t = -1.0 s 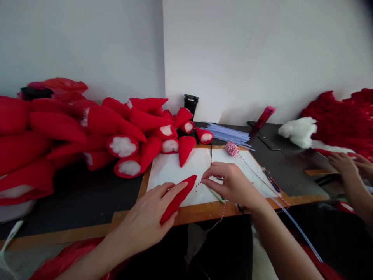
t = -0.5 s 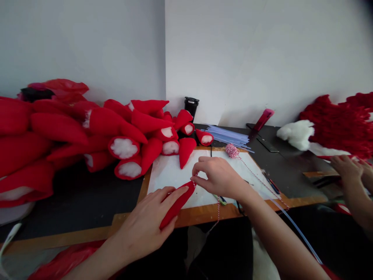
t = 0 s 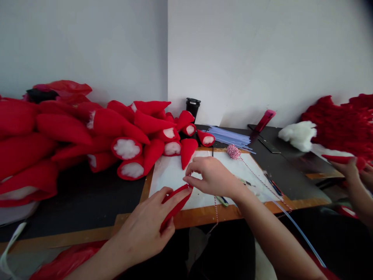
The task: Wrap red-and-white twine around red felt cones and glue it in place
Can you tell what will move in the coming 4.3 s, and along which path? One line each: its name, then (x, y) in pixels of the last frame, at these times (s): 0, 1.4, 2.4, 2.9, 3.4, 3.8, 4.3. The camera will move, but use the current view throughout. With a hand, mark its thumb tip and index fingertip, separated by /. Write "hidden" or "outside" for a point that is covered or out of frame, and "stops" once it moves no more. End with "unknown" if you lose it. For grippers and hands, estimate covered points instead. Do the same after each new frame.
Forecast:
stuffed red felt cone: (175, 205) (143, 230) (179, 209) (191, 205) (195, 211) (197, 210) (196, 220)
red-and-white twine: (189, 186) (165, 191) (176, 207) (191, 187) (197, 186) (196, 185) (194, 188)
left hand: (166, 219)/(189, 190) (130, 228)/(145, 182) (179, 202)/(174, 190) (187, 194)/(186, 193) (190, 190)/(190, 192) stops
right hand: (186, 176)/(188, 179) (170, 199)/(168, 206) (180, 221)/(189, 187) (190, 205)/(192, 184) (202, 204)/(200, 187) (195, 209)/(204, 185) (203, 217)/(199, 192)

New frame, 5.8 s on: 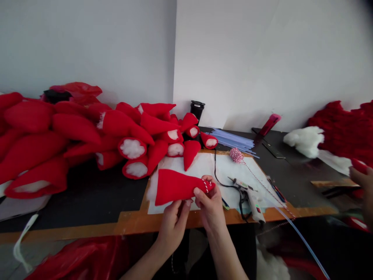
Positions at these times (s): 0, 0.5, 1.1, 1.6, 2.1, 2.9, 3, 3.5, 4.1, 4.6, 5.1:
stuffed red felt cone: (178, 187) (179, 185) (183, 182) (178, 212) (186, 203) (195, 205) (197, 212) (205, 235) (213, 178) (206, 197) (212, 224)
red-and-white twine: (205, 189) (201, 216) (191, 216) (185, 198) (208, 196) (187, 202) (189, 206) (196, 210) (198, 212) (191, 202) (197, 202)
left hand: (191, 201)/(192, 202) (199, 232)/(205, 233) (182, 236)/(187, 240) (173, 185)/(171, 190) (190, 211)/(189, 220) (171, 190)/(172, 198) (172, 189)/(172, 197) (178, 187)/(175, 196) (191, 250)/(194, 260) (172, 200)/(179, 206) (183, 180)/(181, 187)
right hand: (194, 189)/(203, 182) (190, 190)/(196, 181) (196, 191)/(201, 183) (198, 212)/(197, 197) (216, 199)/(211, 187) (214, 208)/(211, 195) (217, 212)/(212, 200) (233, 225)/(223, 208) (228, 183)/(231, 175) (221, 203)/(221, 193) (242, 219)/(236, 202)

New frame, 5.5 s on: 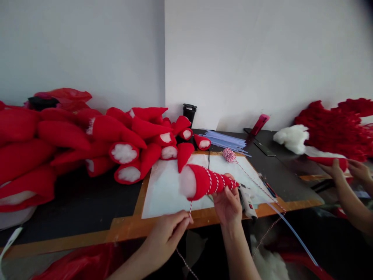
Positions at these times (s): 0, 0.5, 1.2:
stuffed red felt cone: (204, 182) (210, 183) (210, 201)
red-and-white twine: (191, 207) (187, 207) (185, 196)
left hand: (189, 219)/(192, 229) (169, 225)/(173, 229) (170, 175)/(168, 181)
right hand: (226, 187)/(226, 177) (223, 190)/(227, 181) (229, 203)/(227, 190)

